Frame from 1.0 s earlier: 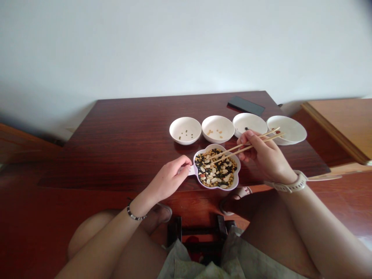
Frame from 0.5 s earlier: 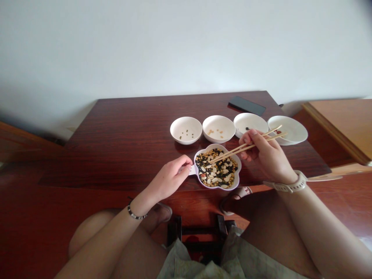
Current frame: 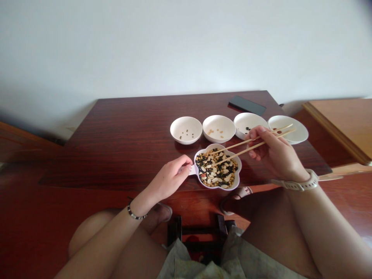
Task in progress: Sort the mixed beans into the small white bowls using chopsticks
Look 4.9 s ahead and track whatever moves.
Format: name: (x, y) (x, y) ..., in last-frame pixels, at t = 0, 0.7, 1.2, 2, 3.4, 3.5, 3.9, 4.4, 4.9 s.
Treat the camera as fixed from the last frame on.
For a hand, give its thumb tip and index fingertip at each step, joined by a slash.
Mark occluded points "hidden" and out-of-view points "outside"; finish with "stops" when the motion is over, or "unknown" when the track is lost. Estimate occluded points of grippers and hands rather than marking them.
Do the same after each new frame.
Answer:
pair of wooden chopsticks: (253, 143) (249, 145) (251, 144) (317, 133) (272, 157) (268, 158) (256, 153) (255, 150) (259, 149)
left hand: (191, 166)/(193, 170) (192, 166)/(193, 170) (192, 166)/(193, 170) (187, 158)/(192, 170) (195, 171)/(195, 172) (195, 171)/(195, 172) (195, 169)/(195, 171) (196, 167)/(196, 169) (197, 167)/(198, 168)
right hand: (257, 128)/(254, 139) (250, 131)/(247, 144) (256, 127)/(254, 142) (337, 122)/(324, 130) (278, 142)/(271, 153) (273, 142)/(266, 153) (260, 138)/(258, 151) (262, 132)/(260, 146) (264, 131)/(261, 145)

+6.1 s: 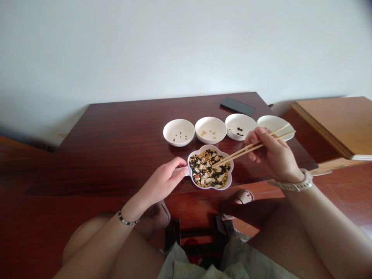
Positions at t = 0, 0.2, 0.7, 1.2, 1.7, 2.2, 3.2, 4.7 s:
pair of wooden chopsticks: (252, 146) (251, 145) (240, 148) (244, 148) (240, 148) (244, 147) (242, 138) (251, 149)
right hand: (257, 129)/(256, 144) (256, 128)/(254, 143) (240, 134)/(237, 149) (248, 132)/(246, 145) (241, 133)/(240, 146) (245, 131)/(245, 144) (249, 118)/(249, 132) (255, 136)/(249, 146)

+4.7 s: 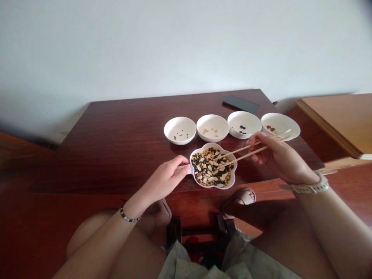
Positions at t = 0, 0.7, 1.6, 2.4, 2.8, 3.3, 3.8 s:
pair of wooden chopsticks: (254, 147) (243, 149) (243, 150) stops
right hand: (258, 134)/(251, 144) (246, 132)/(243, 146) (242, 135)/(239, 150) (242, 135)/(238, 148) (240, 134)/(238, 147) (244, 133)/(242, 145) (239, 136)/(238, 149)

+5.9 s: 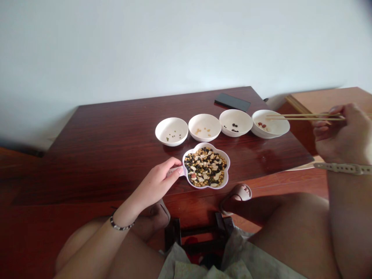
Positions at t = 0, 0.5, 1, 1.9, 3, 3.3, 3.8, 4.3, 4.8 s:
pair of wooden chopsticks: hidden hidden (240, 142) (229, 149) (229, 148) (230, 149) (234, 142) (225, 126) (215, 124)

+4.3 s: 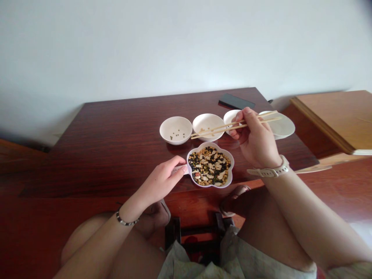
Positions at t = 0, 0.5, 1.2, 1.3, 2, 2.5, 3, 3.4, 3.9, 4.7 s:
pair of wooden chopsticks: (236, 125) (225, 122) (240, 140) (240, 142) (229, 146) (235, 142) (236, 141) (231, 145) (232, 144) (235, 144)
right hand: (246, 106)/(240, 122) (233, 105)/(229, 119) (242, 123)/(238, 136) (241, 126)/(237, 139) (225, 131)/(226, 146) (233, 126)/(234, 140) (234, 125)/(234, 140) (229, 130)/(230, 143) (231, 128)/(231, 142) (235, 126)/(236, 139)

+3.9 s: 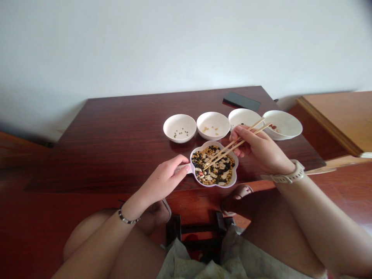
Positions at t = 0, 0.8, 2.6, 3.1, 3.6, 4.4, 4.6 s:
pair of wooden chopsticks: (236, 144) (239, 143) hidden (327, 126) (318, 123) (262, 136) (255, 140)
left hand: (191, 166)/(192, 168) (191, 166)/(192, 169) (183, 166)/(184, 169) (184, 166)/(184, 168) (186, 167)/(186, 169) (189, 167)/(190, 170) (190, 166)/(191, 169)

